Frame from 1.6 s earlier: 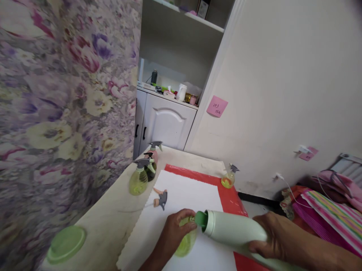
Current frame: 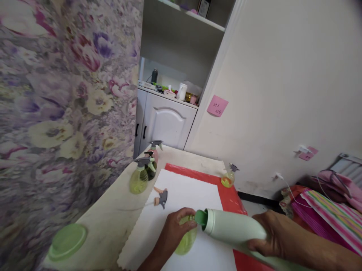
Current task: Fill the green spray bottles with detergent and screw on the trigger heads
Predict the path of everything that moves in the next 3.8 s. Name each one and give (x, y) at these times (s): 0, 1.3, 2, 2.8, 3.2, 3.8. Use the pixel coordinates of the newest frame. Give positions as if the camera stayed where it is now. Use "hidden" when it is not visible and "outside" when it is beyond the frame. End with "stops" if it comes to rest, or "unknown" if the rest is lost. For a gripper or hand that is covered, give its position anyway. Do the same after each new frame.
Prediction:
pale green detergent jug: (236, 230) (236, 229) (236, 229) (235, 229) (235, 231) (234, 237)

